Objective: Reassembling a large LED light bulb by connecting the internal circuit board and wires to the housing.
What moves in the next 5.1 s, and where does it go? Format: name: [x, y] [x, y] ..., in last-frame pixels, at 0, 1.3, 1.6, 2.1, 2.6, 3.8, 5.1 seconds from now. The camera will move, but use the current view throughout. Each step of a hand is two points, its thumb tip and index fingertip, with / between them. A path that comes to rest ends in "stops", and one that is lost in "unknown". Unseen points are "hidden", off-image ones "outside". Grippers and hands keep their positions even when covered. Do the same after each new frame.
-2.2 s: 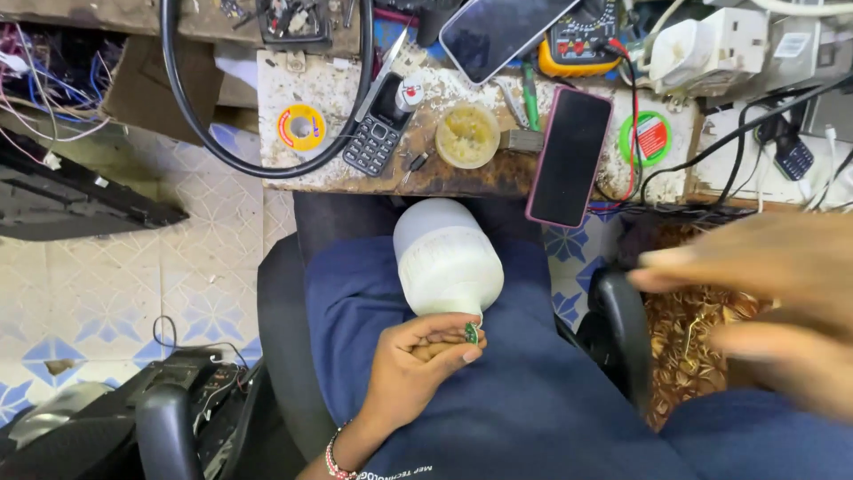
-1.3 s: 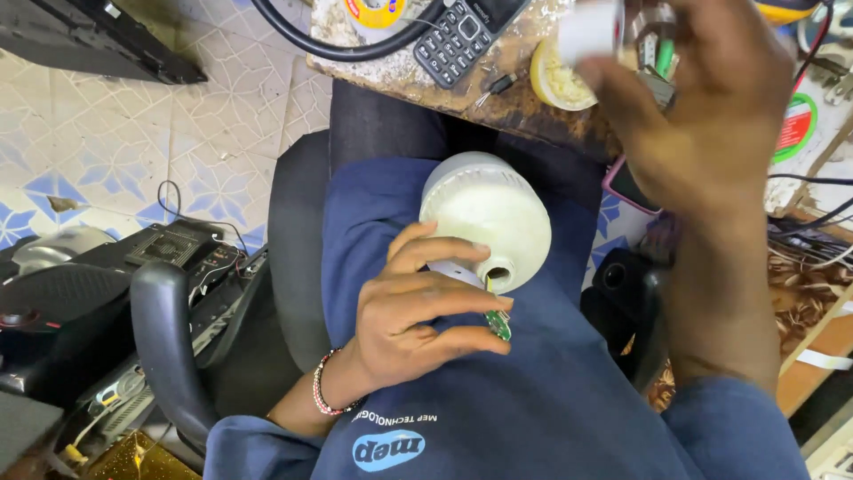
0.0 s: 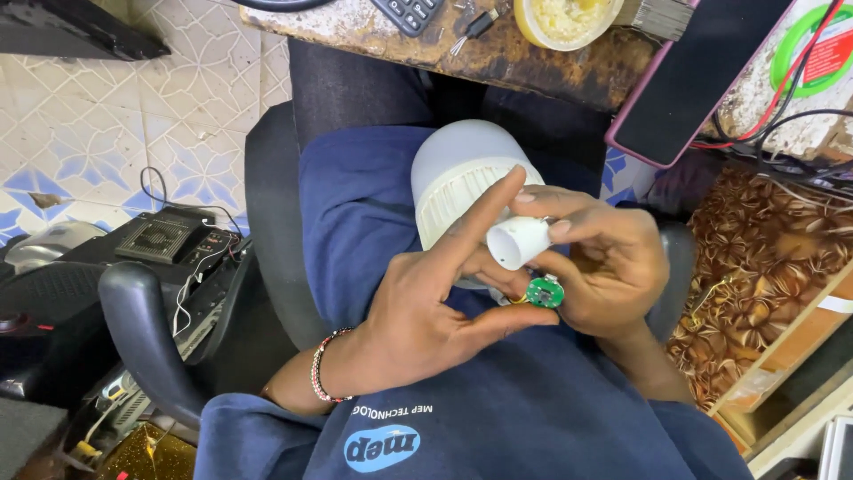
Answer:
large white LED bulb: [469, 184] [544, 188] [558, 181] [542, 155] [551, 155] [572, 174] [527, 177]
small round green circuit board: [544, 292] [561, 261] [574, 245] [577, 205] [593, 139] [565, 128] [552, 134]
white bulb cap with metal hook: [517, 241] [477, 220] [478, 213] [514, 211] [522, 158] [512, 170] [484, 167]
left hand: [547, 321]/[510, 183] [489, 242]/[451, 263] [503, 222]/[447, 231] [585, 224]/[582, 183] [579, 142]/[587, 134] [563, 138]/[536, 129] [539, 149]/[552, 122]
right hand: [537, 255]/[568, 233] [567, 269]/[547, 252] [579, 253]/[557, 235] [592, 209]/[565, 192] [581, 157]/[581, 124] [673, 190]/[679, 183] [599, 156]/[601, 122]

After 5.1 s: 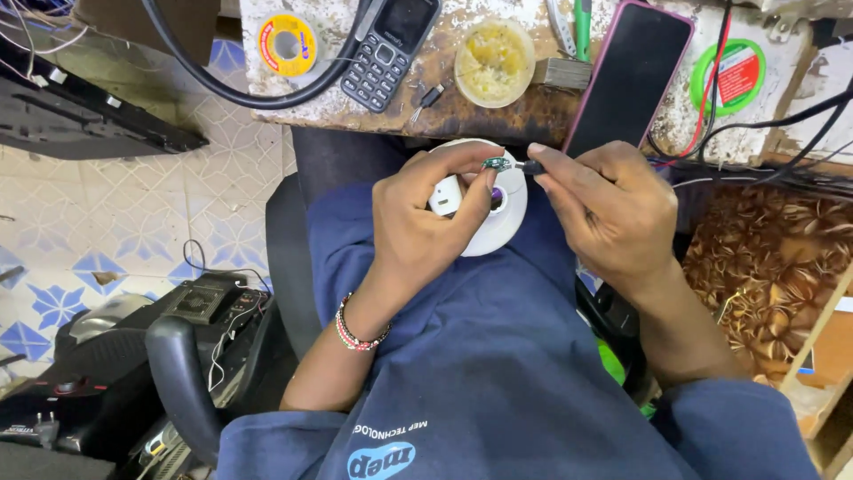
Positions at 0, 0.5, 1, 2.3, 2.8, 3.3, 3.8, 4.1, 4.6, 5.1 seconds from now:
right hand: [544, 176]/[540, 150] [546, 178]/[538, 186] [537, 184]/[537, 189] [520, 182]/[534, 162] [513, 186]/[531, 162] [517, 183]/[531, 165] [514, 183]/[532, 165] [515, 185]/[532, 166] [512, 187]/[522, 170] [510, 186]/[522, 170]

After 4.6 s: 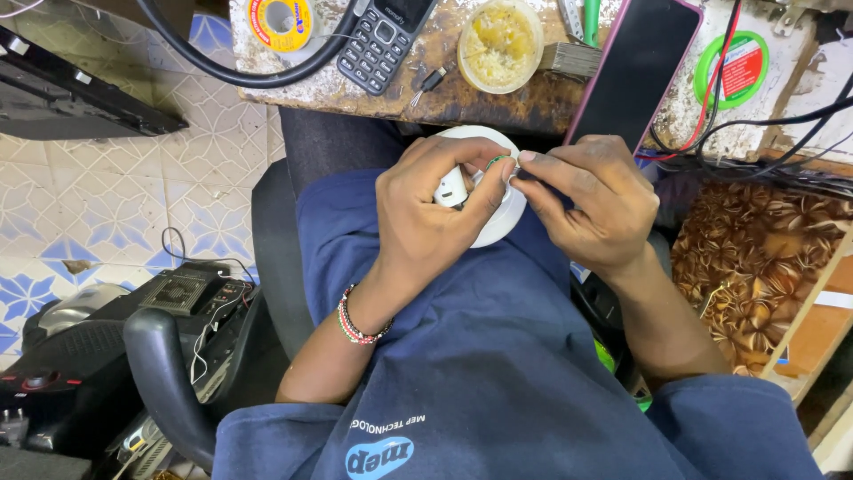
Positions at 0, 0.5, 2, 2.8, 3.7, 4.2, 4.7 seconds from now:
small round green circuit board: [503, 159] [501, 159] [527, 176] [517, 171] stops
black charging cable: [526, 172] [525, 171] [546, 186] [539, 180] stops
left hand: [506, 161]/[502, 154] [508, 161]/[500, 154] [522, 175]/[520, 168] [514, 180]/[519, 156] [512, 177]/[515, 156] stops
right hand: [516, 178]/[528, 160] [514, 177]/[528, 160] [529, 182]/[541, 176] [523, 183]/[535, 171] [519, 180]/[536, 166] stops

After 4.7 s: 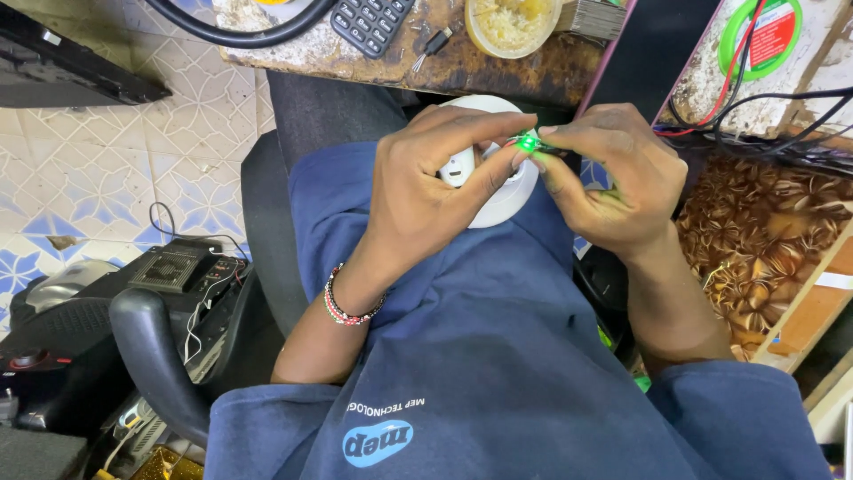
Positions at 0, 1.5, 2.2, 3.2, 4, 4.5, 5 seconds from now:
white bulb cap with metal hook: [457, 168] [454, 168] [453, 168] [431, 158] [441, 172] stops
left hand: [526, 150]/[529, 121] [529, 145]/[522, 135] [529, 148]/[523, 136] [472, 114]/[502, 129] [491, 135]/[523, 151] [487, 132]/[522, 154] [484, 131]/[523, 153]
right hand: [529, 151]/[551, 134] [555, 149]/[539, 140] [551, 153]/[538, 140] [541, 152]/[548, 137] [527, 156]/[544, 145] stops

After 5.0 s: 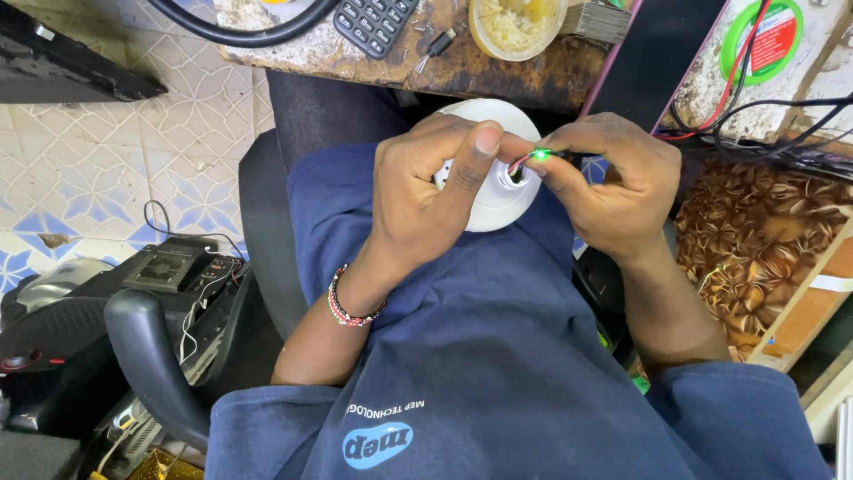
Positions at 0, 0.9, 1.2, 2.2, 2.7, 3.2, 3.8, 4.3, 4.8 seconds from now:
large white LED bulb: [496, 171] [497, 171] [497, 171] [493, 167] [491, 167] [490, 164] [488, 156] [481, 164] [475, 162]
small round green circuit board: [540, 155] [540, 152] [541, 151] [542, 153] [540, 151] [541, 168] [527, 178] [500, 169] [531, 136]
white bulb cap with metal hook: [443, 175] [443, 173] [444, 172] [455, 172] [453, 172] [458, 176] [458, 192] [430, 182] [417, 136]
black charging cable: [565, 156] [566, 155] [566, 155] [566, 158] [564, 158] [565, 168] [559, 178] [569, 171] [545, 161]
left hand: [490, 134]/[527, 156] [492, 132]/[528, 155] [493, 133]/[525, 155] [530, 157]/[526, 150] [525, 153]/[521, 149] [534, 171]/[528, 159] [541, 196]/[540, 162] [514, 192]/[509, 148] [417, 141]/[456, 63]
right hand: [532, 157]/[548, 148] [531, 157]/[549, 147] [530, 161]/[547, 147] [530, 163]/[544, 139] [528, 165]/[542, 136] [554, 171]/[547, 158] [541, 180]/[555, 162] [548, 176]/[557, 160] [508, 161]/[543, 105]

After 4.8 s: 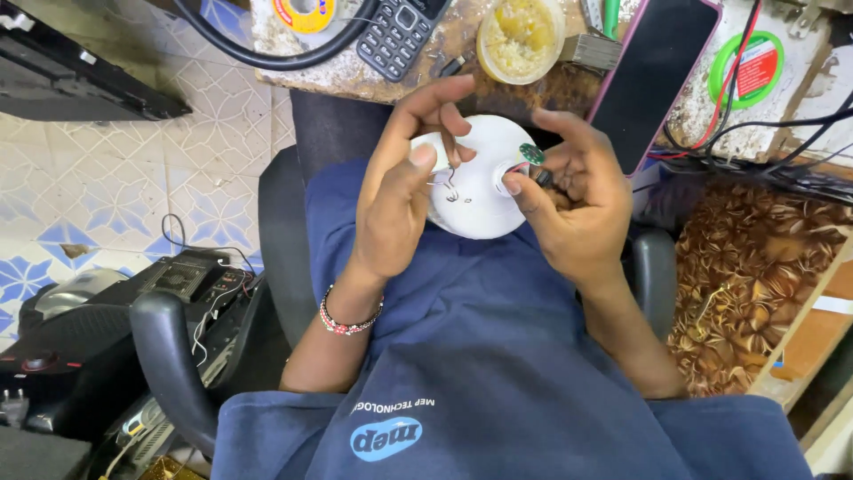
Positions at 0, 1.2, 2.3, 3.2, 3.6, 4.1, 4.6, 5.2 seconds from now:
large white LED bulb: [480, 177] [478, 194] [457, 200] [452, 196] [455, 195] stops
small round green circuit board: [530, 155] [487, 174] [435, 172] [427, 178] [423, 183] hidden hidden hidden
white bulb cap with metal hook: [429, 152] [403, 155] [403, 150] [400, 169] [403, 173] [425, 183] [427, 175] [431, 173]
left hand: [430, 155]/[464, 91] [384, 156]/[437, 142] [403, 159]/[424, 126] [389, 157]/[425, 151] [385, 152]/[419, 135] [411, 191]/[434, 157] [400, 167]/[435, 167] [419, 184]/[430, 141]
right hand: [510, 177]/[541, 128] [483, 184]/[491, 174] [453, 187]/[459, 179] [449, 189]/[455, 185] [447, 194]/[451, 191] [451, 191]/[453, 190] [452, 188]/[454, 185] [455, 185]/[461, 179]

